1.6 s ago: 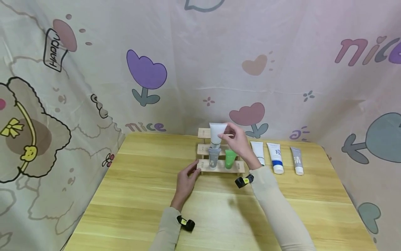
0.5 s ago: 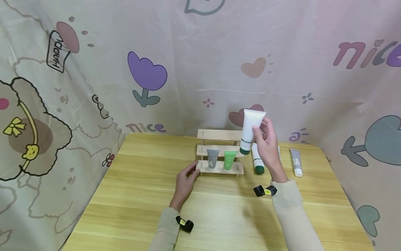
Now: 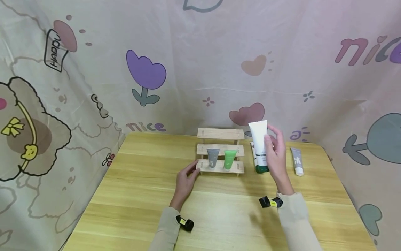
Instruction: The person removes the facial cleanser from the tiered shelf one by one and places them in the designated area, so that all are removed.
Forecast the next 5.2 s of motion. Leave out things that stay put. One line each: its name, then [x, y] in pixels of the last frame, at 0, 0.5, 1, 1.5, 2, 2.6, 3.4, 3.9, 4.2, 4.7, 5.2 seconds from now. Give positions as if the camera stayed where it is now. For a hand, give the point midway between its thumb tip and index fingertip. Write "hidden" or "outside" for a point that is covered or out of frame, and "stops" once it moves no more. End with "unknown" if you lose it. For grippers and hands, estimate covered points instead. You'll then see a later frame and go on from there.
large white tube with dark green cap: [261, 144] [263, 155] [266, 167] [266, 178] [268, 184] [268, 196] [263, 199] stops
right hand: [266, 131] [266, 144] [267, 157] [267, 167] [270, 175] [269, 186] [263, 189] [265, 190] [265, 191] [268, 194] [271, 184]

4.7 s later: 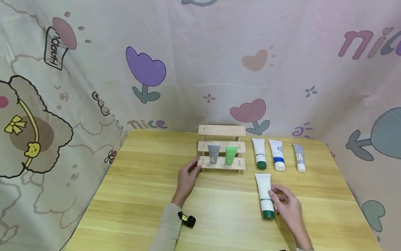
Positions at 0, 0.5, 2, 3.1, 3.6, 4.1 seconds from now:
light green tube with white cap: [230, 157] [230, 157] [230, 157] [231, 156] [240, 157] [253, 162]
right hand: [269, 191] [272, 181] [231, 155] [229, 156] [238, 156] [254, 159]

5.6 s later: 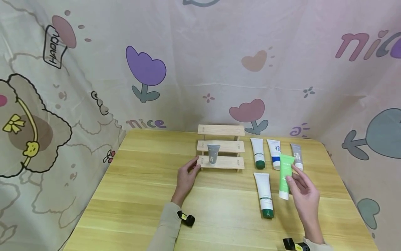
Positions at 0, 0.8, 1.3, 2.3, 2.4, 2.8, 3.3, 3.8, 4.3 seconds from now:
light green tube with white cap: [286, 176] [288, 188] [287, 194] [285, 198] stops
right hand: [289, 174] [291, 184] [289, 188] [286, 192] [286, 192] [289, 193] [290, 191] [283, 180] [269, 171]

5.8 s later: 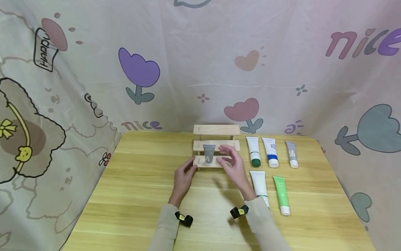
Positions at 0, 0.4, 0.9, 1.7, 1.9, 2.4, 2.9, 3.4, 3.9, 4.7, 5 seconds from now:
gray tube with white cap: [209, 155] [209, 155] [209, 156] [212, 154] [215, 154] [224, 156] [237, 160] [250, 165] [265, 170] [286, 177] [291, 178]
right hand: [216, 153] [210, 153] [207, 154] [211, 153] [214, 152] [224, 153] [238, 156] [252, 161] [268, 165] [289, 175] [293, 176]

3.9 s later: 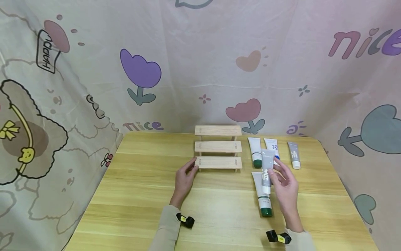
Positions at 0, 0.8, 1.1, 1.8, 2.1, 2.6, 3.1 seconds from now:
gray tube with white cap: [267, 172] [288, 178] [293, 180] [301, 187] [301, 192] [301, 195] [303, 196]
right hand: [270, 166] [291, 176] [296, 178] [304, 183] [303, 187] [301, 190] [304, 193]

